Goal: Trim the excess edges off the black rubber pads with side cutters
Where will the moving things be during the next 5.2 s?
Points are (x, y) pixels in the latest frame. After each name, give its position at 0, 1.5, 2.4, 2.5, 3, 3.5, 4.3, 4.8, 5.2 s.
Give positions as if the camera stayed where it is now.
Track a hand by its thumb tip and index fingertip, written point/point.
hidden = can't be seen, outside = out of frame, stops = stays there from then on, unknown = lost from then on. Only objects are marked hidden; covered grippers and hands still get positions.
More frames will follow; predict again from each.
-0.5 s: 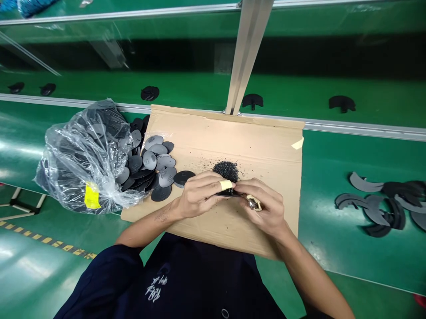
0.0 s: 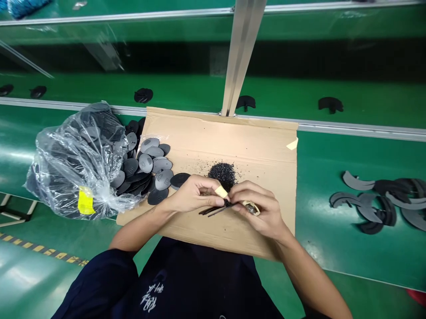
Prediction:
side cutters with taped handles: (251, 208) (239, 183) (250, 180) (242, 184) (236, 187) (240, 183) (245, 191) (256, 177) (256, 176)
black round assembled pad: (217, 206) (216, 186) (219, 184) (221, 186) (221, 188) (223, 186) (222, 176) (189, 99) (178, 94)
black crescent pad with stem: (246, 102) (246, 102) (246, 102) (246, 102) (246, 102) (246, 102) (246, 102) (246, 102) (235, 138)
left hand: (228, 204)/(226, 200) (224, 193)/(226, 181) (210, 183)/(221, 178) (212, 185)/(223, 180) (218, 189)/(227, 183) (210, 184)/(223, 181) (218, 167)/(217, 170) (205, 89)/(201, 82) unknown
right hand: (232, 201)/(231, 204) (249, 179)/(243, 182) (249, 178)/(241, 176) (246, 180)/(238, 177) (250, 178)/(242, 182) (248, 179)/(243, 179) (246, 180)/(238, 182) (257, 173)/(252, 174) (254, 172)/(250, 173)

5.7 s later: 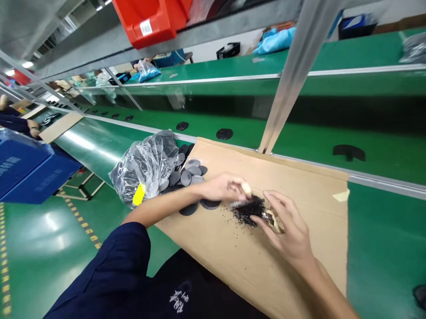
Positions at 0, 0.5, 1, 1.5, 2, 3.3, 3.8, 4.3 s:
side cutters with taped handles: (272, 220) (277, 214) (282, 199) (310, 183) (304, 183) hidden hidden hidden
black crescent pad with stem: (248, 208) (248, 212) (251, 203) (273, 185) (268, 177) (261, 169) (264, 174) (267, 178)
black oval pad: (210, 203) (210, 202) (225, 185) (259, 167) (257, 170) (253, 166) (253, 170) (254, 175)
left hand: (244, 196)/(244, 191) (211, 206)/(213, 195) (231, 184)/(226, 184) (260, 167)/(254, 157) (259, 168)/(254, 162) (264, 166)/(267, 164) unknown
right hand: (257, 215)/(257, 198) (256, 207)/(267, 216) (260, 191)/(272, 201) (282, 172)/(290, 183) (277, 172)/(285, 182) unknown

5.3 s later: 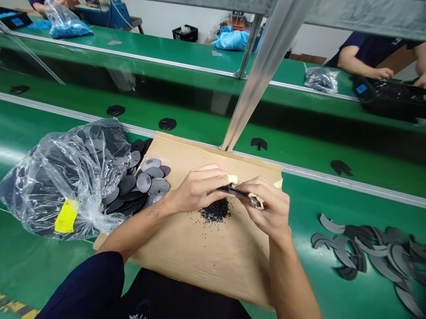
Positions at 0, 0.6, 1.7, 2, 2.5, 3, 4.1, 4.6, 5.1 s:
side cutters with taped handles: (256, 201) (266, 193) (248, 194) (243, 199) (242, 204) (253, 197) (251, 197) (256, 206) (240, 207)
black crescent pad with stem: (234, 192) (230, 187) (221, 190) (219, 197) (226, 194) (235, 196) (235, 198) (223, 198) (223, 198)
black oval pad: (225, 189) (222, 186) (216, 188) (215, 196) (222, 191) (226, 192) (226, 194) (216, 194) (218, 195)
left hand: (237, 195)/(238, 187) (234, 192)/(236, 180) (232, 197)/(231, 189) (229, 204)/(230, 199) (225, 192)/(228, 191) (231, 196)/(239, 192) (228, 197)/(238, 192) (222, 200)/(225, 198) (227, 195)/(219, 199)
right hand: (237, 191)/(236, 193) (246, 189)/(247, 190) (257, 191)/(252, 199) (249, 199)/(248, 204) (239, 197)/(237, 203) (256, 188)/(248, 191) (259, 187)/(252, 197) (245, 205)/(247, 203) (245, 200)/(241, 208)

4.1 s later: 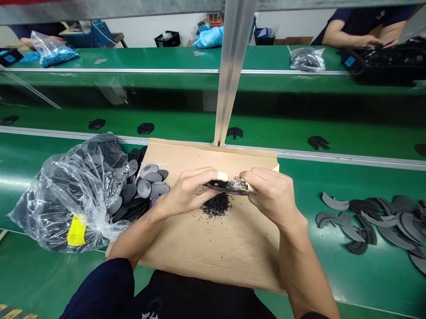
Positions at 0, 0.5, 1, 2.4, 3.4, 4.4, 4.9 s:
side cutters with taped handles: (244, 185) (250, 193) (234, 196) (258, 183) (242, 174) (265, 162) (256, 164)
black crescent pad with stem: (228, 188) (217, 191) (219, 193) hidden (173, 130) stops
black oval pad: (220, 185) (210, 189) (215, 191) hidden (173, 131) stops
black crescent pad with stem: (235, 132) (235, 132) (235, 132) hidden (224, 192) (244, 179) (237, 180)
black oval pad: hidden (177, 202) (177, 202) (177, 202) (178, 207) (232, 173) (228, 173)
left hand: (220, 187)/(227, 181) (216, 191)/(219, 190) (220, 186)/(214, 192) unknown
right hand: (249, 174)/(245, 185) (239, 194)/(241, 192) (237, 188)/(236, 196) (258, 180)/(257, 184) (226, 175)/(228, 176) (242, 163)/(246, 166) (236, 168)/(240, 169)

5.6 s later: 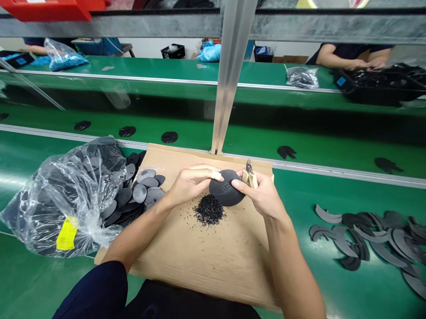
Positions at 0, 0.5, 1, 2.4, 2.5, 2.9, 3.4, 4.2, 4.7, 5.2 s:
side cutters with taped handles: (250, 175) (253, 182) (248, 193) (240, 191) (240, 190) (239, 190) (240, 192) (245, 200) (263, 193) (240, 193)
black oval pad: (222, 183) (218, 182) (208, 183) (214, 189) (214, 190) (213, 188) (219, 193) (219, 196) (224, 198) hidden
left hand: (214, 175)/(224, 181) (220, 180)/(223, 163) (221, 186)/(226, 175) (224, 195)/(226, 186) (224, 196)/(226, 187) (224, 198)/(225, 187) (224, 199)/(224, 189) (220, 194)/(221, 184) (214, 189)/(224, 184) (219, 196)/(227, 189)
right hand: (229, 179)/(233, 180) (230, 177)/(234, 180) (226, 185)/(223, 183) (235, 183)/(229, 181) (234, 182)/(230, 180) (233, 183)/(231, 181) (245, 184)/(237, 191) (235, 195)/(234, 196) (251, 186)/(248, 189) (240, 183)/(235, 184)

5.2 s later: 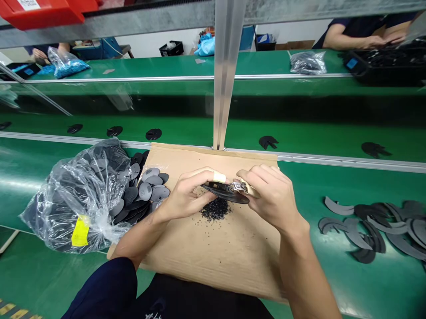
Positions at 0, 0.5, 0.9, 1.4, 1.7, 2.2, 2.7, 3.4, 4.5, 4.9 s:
side cutters with taped handles: (244, 187) (242, 187) (243, 188) (245, 187) (258, 199) (259, 187) (283, 193) (373, 189) (288, 181) (257, 170)
black crescent pad with stem: (228, 193) (229, 192) (228, 193) (230, 194) (226, 193) (208, 166) (196, 139) (189, 137) stops
black oval pad: (220, 190) (220, 189) (221, 190) (222, 192) (220, 192) (202, 167) (194, 140) (189, 138) stops
black crescent pad with stem: (268, 142) (268, 142) (268, 142) (268, 142) (268, 142) (268, 142) (268, 142) hidden (245, 169) (234, 170)
black oval pad: hidden hidden hidden hidden hidden hidden hidden hidden (162, 202) (192, 178)
left hand: (221, 190)/(229, 183) (223, 191)/(229, 183) (222, 192)/(230, 184) (220, 191)/(233, 186) (226, 199)/(233, 188) (208, 163)/(209, 164) (207, 140)/(204, 135) (296, 150)/(295, 143) (167, 203)/(168, 194) (190, 177)/(190, 166)
right hand: (243, 177)/(238, 179) (244, 173)/(239, 178) (246, 174)/(241, 182) (251, 180)/(245, 185) (243, 194)/(244, 195) (258, 182)/(255, 186) (287, 187)/(284, 193) (361, 178)/(347, 184) (257, 175)/(263, 177) (233, 170)/(238, 171)

